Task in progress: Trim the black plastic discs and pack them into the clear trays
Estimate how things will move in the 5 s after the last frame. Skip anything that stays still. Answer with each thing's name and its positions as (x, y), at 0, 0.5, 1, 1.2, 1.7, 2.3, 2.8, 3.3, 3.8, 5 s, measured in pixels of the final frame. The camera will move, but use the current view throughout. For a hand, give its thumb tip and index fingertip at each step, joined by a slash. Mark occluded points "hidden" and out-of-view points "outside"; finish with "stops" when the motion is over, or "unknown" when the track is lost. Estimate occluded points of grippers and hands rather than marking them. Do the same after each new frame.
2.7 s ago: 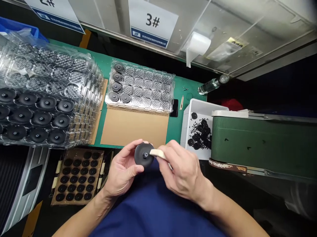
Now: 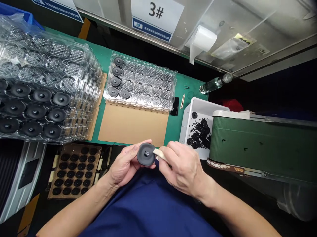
black plastic disc: (146, 154) (147, 150) (146, 150) (143, 145) (140, 145) (133, 148) (142, 158) (140, 144) (145, 151) (145, 163)
cream wedge-shaped pad: (159, 154) (154, 145) (151, 145) (154, 152) (151, 151) (150, 146) (158, 120) (149, 125) stops
left hand: (141, 144)/(151, 143) (141, 143)/(149, 139) (140, 145)/(148, 139) (138, 149)/(141, 132) (133, 149)/(137, 134) (131, 159)/(127, 134) (134, 163)/(141, 138) (135, 148)/(137, 132) (140, 158)/(141, 137) (138, 175)/(142, 148)
right hand: (160, 154)/(162, 159) (156, 154)/(156, 156) (152, 152)/(152, 155) (156, 152)/(158, 162) (147, 150)/(150, 158) (148, 150)/(152, 158) (157, 127)/(154, 126) (152, 138)/(148, 145) (158, 150)/(154, 165) (156, 148)/(154, 174)

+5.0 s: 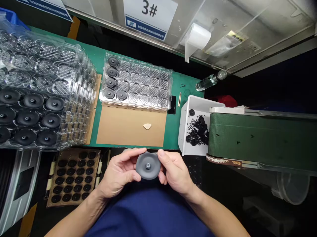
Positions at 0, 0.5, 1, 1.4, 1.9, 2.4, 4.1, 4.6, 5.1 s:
black plastic disc: (148, 165) (150, 150) (168, 159) (194, 165) (197, 167) (195, 197) hidden hidden hidden
black plastic disc: hidden hidden hidden hidden hidden hidden hidden (189, 144) (178, 131)
left hand: (142, 178)/(144, 150) (150, 153)/(151, 133) (173, 146)/(173, 148) (197, 164)/(190, 152) (200, 154)/(194, 150) unknown
right hand: (158, 149)/(158, 175) (159, 147)/(153, 159) (178, 155)/(168, 168) (204, 161)/(193, 168) (198, 168)/(197, 172) (195, 193)/(196, 194) (188, 151)/(188, 147) (188, 145)/(190, 143) (178, 134)/(180, 132)

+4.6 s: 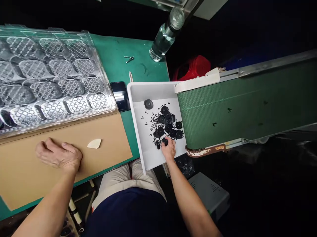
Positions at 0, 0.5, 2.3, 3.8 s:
black plastic disc: (165, 141) (144, 134) stops
right hand: (163, 142)/(165, 138) (144, 138)/(148, 133) (164, 120)/(168, 113) (166, 122)/(162, 114)

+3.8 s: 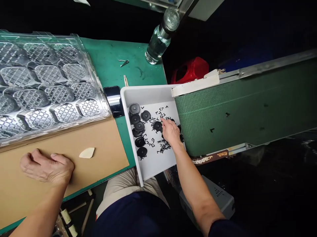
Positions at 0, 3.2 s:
right hand: (164, 126)/(159, 119) (168, 152)/(169, 145)

